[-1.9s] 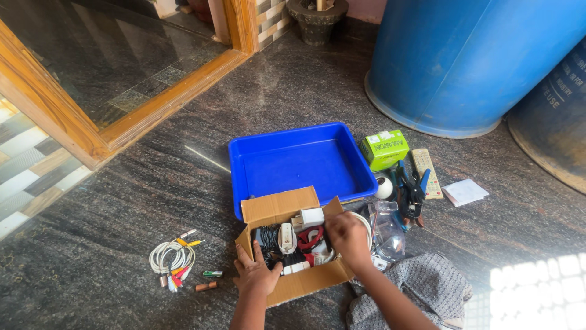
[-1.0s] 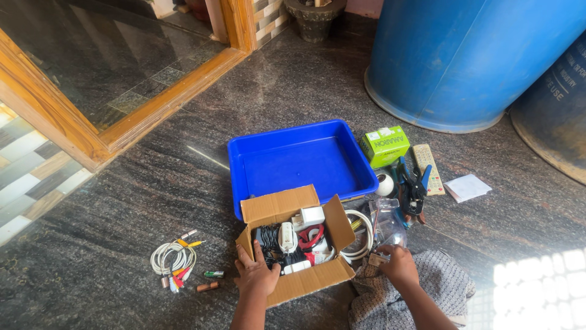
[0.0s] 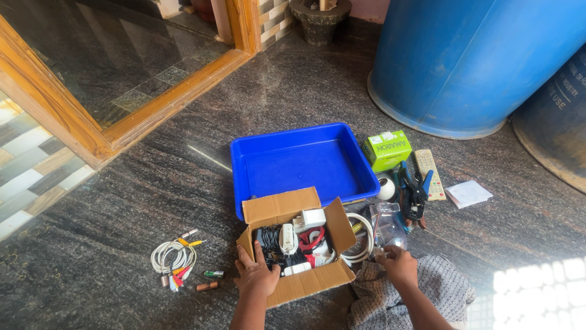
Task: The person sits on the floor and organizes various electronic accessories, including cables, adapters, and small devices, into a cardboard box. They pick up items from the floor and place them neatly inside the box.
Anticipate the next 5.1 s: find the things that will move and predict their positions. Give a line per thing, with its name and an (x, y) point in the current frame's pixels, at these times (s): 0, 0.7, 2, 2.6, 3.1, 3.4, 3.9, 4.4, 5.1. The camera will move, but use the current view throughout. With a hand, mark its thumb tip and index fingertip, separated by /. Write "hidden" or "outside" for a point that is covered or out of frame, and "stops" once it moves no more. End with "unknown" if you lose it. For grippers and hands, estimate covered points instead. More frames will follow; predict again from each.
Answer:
small clear plastic packet: (379, 253) (366, 209) (328, 243) stops
right hand: (377, 256)/(383, 250) (369, 205)/(372, 202) (331, 234)/(330, 233) (329, 254)/(333, 245) (331, 237)/(331, 231) (330, 238)/(332, 235) (331, 241)/(330, 234) (333, 250)/(336, 247) (333, 253)/(339, 251)

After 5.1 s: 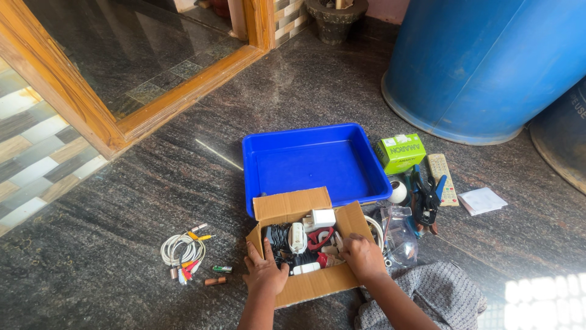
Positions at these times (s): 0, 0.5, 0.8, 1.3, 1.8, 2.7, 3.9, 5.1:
right hand: (343, 254)/(349, 252) (344, 248)/(338, 235) (344, 244)/(338, 233) (342, 245)/(340, 235) (368, 224)/(365, 216) (366, 252)/(370, 245) (352, 254)/(367, 254) (353, 250)/(366, 250)

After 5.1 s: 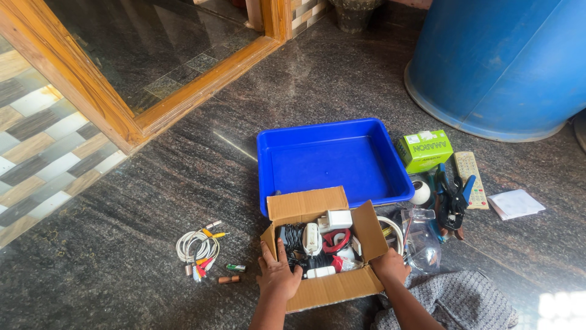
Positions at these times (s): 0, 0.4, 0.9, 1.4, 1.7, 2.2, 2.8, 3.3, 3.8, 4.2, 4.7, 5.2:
white USB dongle: hidden hidden (398, 244) (404, 217) (369, 210) (333, 247) (320, 257) stops
right hand: (370, 253)/(384, 254) (378, 250)/(387, 247) (404, 252)/(409, 248) (418, 227)/(418, 222) (387, 216)/(386, 209) (343, 247)/(343, 242) (330, 253)/(330, 249) (330, 252)/(330, 249) (328, 254)/(327, 248) (349, 234)/(350, 230) (370, 230)/(375, 219) (362, 241)/(355, 223)

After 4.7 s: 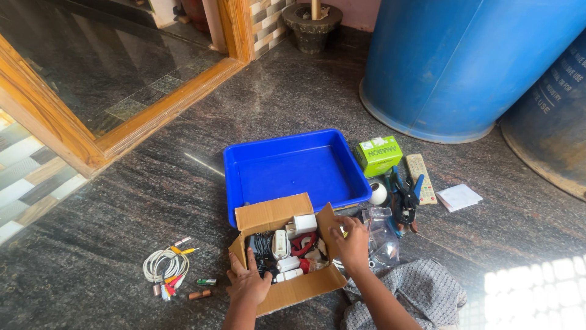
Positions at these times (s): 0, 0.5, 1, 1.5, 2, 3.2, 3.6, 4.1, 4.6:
short RCA cable with colored plugs: (170, 285) (170, 285) (170, 285) (170, 285) (170, 285) hidden (174, 280) (227, 239) (251, 262)
left hand: (270, 271)/(248, 247) (263, 274)/(252, 248) (258, 263)/(251, 239) (234, 252)/(230, 231) (231, 248)/(229, 236) (175, 275)/(163, 264) (185, 274)/(182, 268) (231, 232)/(226, 230) (251, 256)/(246, 256)
right hand: (333, 229)/(336, 219) (325, 240)/(318, 224) (313, 254)/(308, 227) (316, 275)/(307, 263) (317, 265)/(310, 247) (313, 261)/(305, 245) (317, 260)/(307, 245) (322, 257)/(314, 243) (327, 259)/(317, 248)

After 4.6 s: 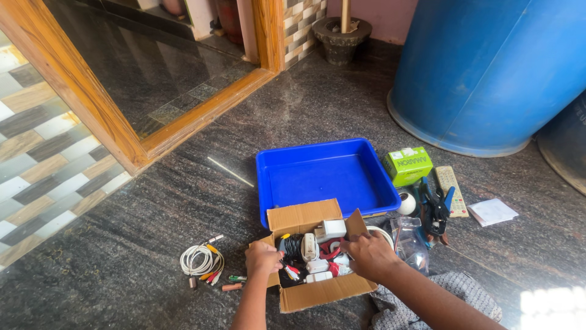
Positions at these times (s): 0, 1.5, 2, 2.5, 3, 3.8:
short RCA cable with colored plugs: (282, 259) (283, 265) (282, 265) (285, 267) (287, 267) (289, 270)

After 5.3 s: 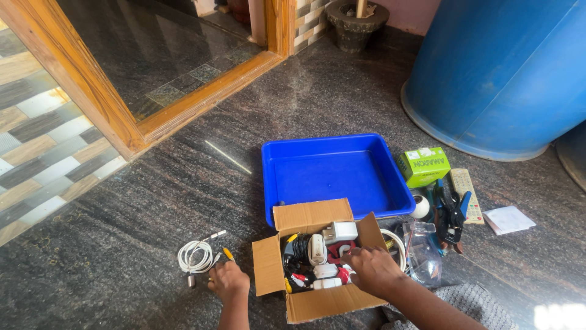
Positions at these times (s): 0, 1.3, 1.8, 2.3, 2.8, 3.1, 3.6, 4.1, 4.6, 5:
short RCA cable with colored plugs: (226, 263) (269, 228) (282, 236) (287, 245) (287, 246) (288, 249) (288, 251) (292, 252) (294, 242) (295, 239)
left hand: (239, 276)/(235, 270) (273, 230)/(282, 217) (281, 228)/(279, 230) (284, 237)/(282, 238) (281, 243)/(276, 238) (282, 246)/(280, 240) (282, 248)/(277, 238) (283, 254)/(284, 241) (282, 257)/(284, 240) (286, 254)/(288, 239)
right hand: (354, 277)/(344, 257) (352, 276)/(344, 255) (353, 279)/(343, 257) (358, 280)/(349, 259) (362, 281)/(352, 262) (362, 281)/(353, 262) (364, 280)/(358, 266) (362, 281)/(352, 261) (364, 282)/(360, 268) (364, 283)/(361, 269)

